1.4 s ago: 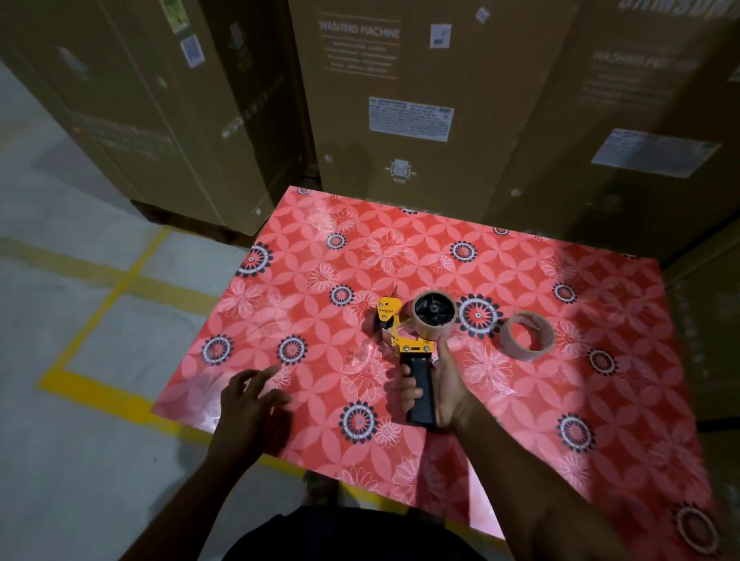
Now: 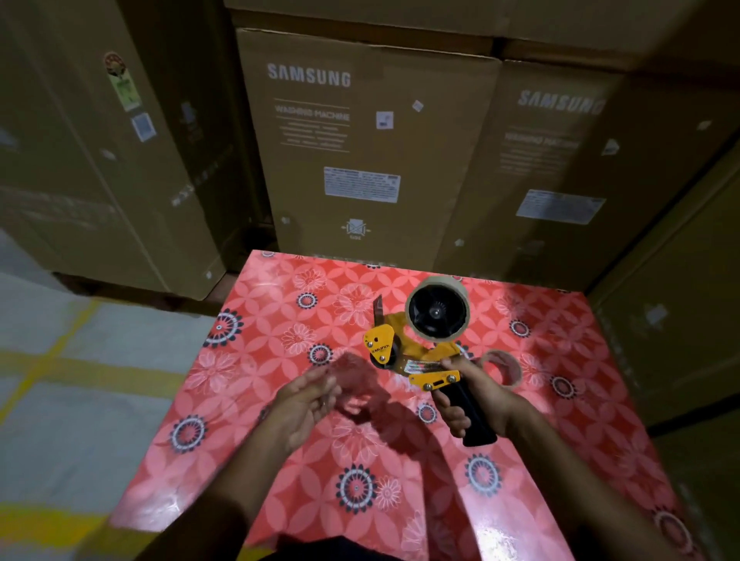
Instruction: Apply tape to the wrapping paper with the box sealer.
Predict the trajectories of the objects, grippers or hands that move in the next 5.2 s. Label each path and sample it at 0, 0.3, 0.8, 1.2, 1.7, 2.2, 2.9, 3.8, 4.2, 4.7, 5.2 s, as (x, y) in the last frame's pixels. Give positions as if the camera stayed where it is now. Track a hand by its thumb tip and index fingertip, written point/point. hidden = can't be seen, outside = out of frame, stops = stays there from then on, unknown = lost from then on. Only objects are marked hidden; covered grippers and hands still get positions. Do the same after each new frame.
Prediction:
yellow and black tape dispenser with tape roll: (425, 360) (368, 384) (332, 375) (329, 381) (331, 386) (323, 388) (356, 390) (433, 406) (440, 412) (445, 413) (446, 405)
left hand: (332, 387)/(329, 372) (272, 383)/(263, 370) (231, 373)/(221, 368) (234, 370)/(203, 369) (237, 400)/(241, 381) (267, 398)/(237, 366) (291, 410)/(275, 373) (346, 420)/(323, 378) (369, 440)/(346, 394) (399, 455)/(373, 409) (361, 439)/(328, 382)
right hand: (437, 366)/(446, 403) (373, 389)/(388, 416) (335, 373)/(339, 386) (331, 379)/(334, 395) (333, 386)/(340, 409) (325, 384)/(327, 403) (366, 389)/(385, 415) (438, 407)/(450, 439) (445, 416)/(451, 440) (456, 415)/(465, 443) (460, 404)/(467, 372)

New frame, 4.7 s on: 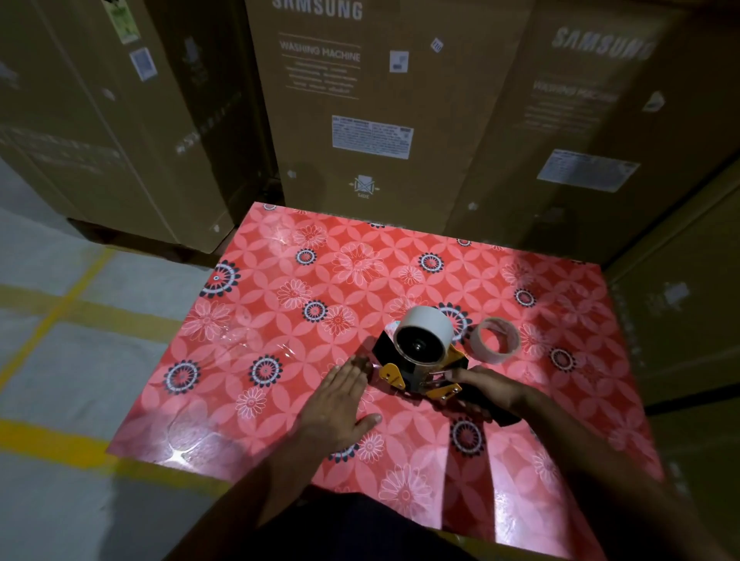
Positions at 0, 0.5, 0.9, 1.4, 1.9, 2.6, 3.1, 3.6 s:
yellow and black tape dispenser with tape roll: (429, 375) (432, 367) (405, 352) (420, 327) (407, 339) stops
left hand: (381, 412)/(361, 367) (345, 394)/(317, 338) (337, 406)/(308, 341) (338, 404)/(309, 338) (337, 404)/(310, 339) (257, 371)/(255, 346) (246, 356)/(230, 324) (311, 393)/(319, 358)
right hand: (440, 377)/(447, 405) (444, 367)/(457, 336) (411, 365)/(429, 322) (415, 323)/(418, 350) (402, 332)/(395, 365) (335, 399)/(351, 367) (346, 404)/(384, 373) (311, 397)/(333, 362)

